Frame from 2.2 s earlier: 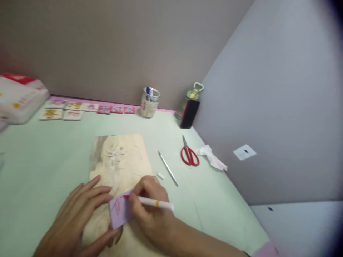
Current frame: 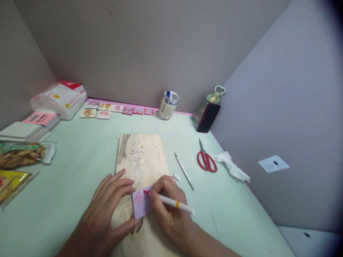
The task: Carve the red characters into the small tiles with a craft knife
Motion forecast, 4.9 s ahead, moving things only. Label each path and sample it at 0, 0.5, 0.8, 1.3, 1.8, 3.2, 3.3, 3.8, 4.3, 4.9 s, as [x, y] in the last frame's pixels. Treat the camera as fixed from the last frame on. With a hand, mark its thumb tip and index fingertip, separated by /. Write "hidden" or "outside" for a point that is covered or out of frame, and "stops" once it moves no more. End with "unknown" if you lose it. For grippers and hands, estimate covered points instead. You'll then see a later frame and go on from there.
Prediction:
white marker with red tip: [169, 201] [174, 203] [170, 202] [172, 202] [173, 199] [176, 206] [179, 202] [175, 198] [176, 201] [178, 202]
right hand: [155, 190]/[157, 200] [158, 191]/[162, 205] [155, 191]/[156, 202] [157, 192]/[160, 205] [158, 188]/[160, 199] [160, 196]/[166, 211] [163, 191]/[167, 205] [161, 186]/[162, 197] [164, 189]/[167, 202] [164, 193]/[171, 207]

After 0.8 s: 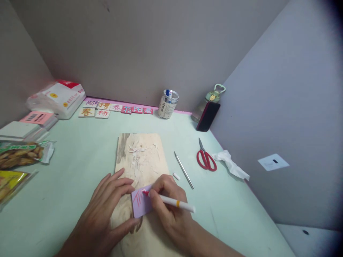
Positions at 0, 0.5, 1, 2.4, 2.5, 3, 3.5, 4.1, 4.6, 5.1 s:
white marker with red tip: [169, 201] [171, 201] [172, 198] [175, 204] [179, 201] [174, 197] [175, 199] [177, 201] [178, 194] [173, 195]
right hand: [154, 190]/[156, 201] [157, 191]/[159, 204] [157, 187]/[160, 198] [159, 195]/[165, 210] [162, 190]/[166, 204] [161, 185]/[162, 196] [163, 188]/[167, 201] [163, 192]/[170, 206] [163, 186]/[167, 199] [158, 185]/[161, 196]

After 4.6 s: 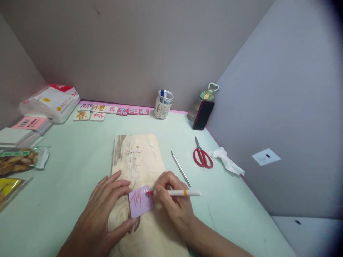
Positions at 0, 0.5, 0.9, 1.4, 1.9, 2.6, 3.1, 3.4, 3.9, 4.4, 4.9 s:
white marker with red tip: [174, 193] [169, 193] [171, 196] [169, 199] [170, 199] [169, 196] [169, 198] [172, 197] [171, 196] [164, 197] [167, 196]
right hand: [159, 186]/[163, 198] [155, 184]/[158, 195] [157, 187]/[163, 200] [153, 191]/[158, 203] [155, 191]/[159, 204] [155, 187]/[158, 198] [155, 189]/[160, 200] [157, 187]/[162, 201] [156, 187]/[162, 201] [149, 189]/[153, 198] [153, 187]/[157, 198]

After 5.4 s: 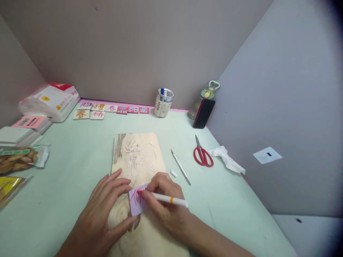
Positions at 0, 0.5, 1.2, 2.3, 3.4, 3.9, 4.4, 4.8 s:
right hand: [146, 191]/[150, 199] [151, 190]/[157, 201] [152, 192]/[158, 204] [145, 192]/[150, 200] [144, 191]/[149, 198] [141, 198]/[146, 205] [143, 196]/[148, 204] [146, 196]/[152, 205]

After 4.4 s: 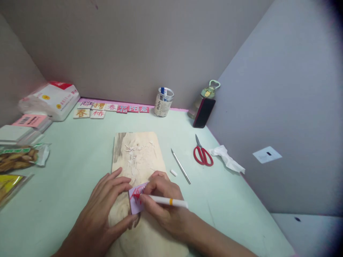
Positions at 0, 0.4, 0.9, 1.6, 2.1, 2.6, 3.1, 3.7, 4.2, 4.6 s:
white marker with red tip: [161, 200] [162, 202] [166, 199] [164, 198] [170, 190] [167, 194] [166, 193] [170, 185] [164, 190] [164, 190]
right hand: [143, 194]/[148, 203] [146, 194]/[152, 204] [149, 192]/[156, 204] [148, 192]/[153, 203] [154, 184]/[159, 196] [151, 190]/[156, 201] [150, 186]/[155, 197] [156, 179]/[160, 188] [148, 186]/[153, 194] [148, 187]/[153, 196]

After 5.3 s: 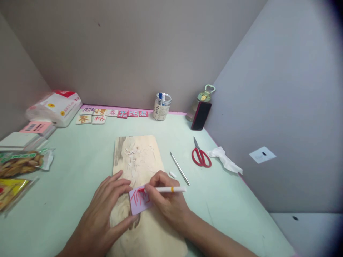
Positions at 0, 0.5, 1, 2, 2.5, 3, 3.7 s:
white marker with red tip: [163, 190] [164, 190] [165, 190] [167, 191] [171, 187] [169, 188] [171, 191]
right hand: [147, 186]/[152, 194] [150, 185]/[154, 193] [151, 183]/[155, 193] [154, 185]/[157, 196] [157, 180]/[161, 191] [156, 181]/[160, 192] [157, 186]/[163, 198]

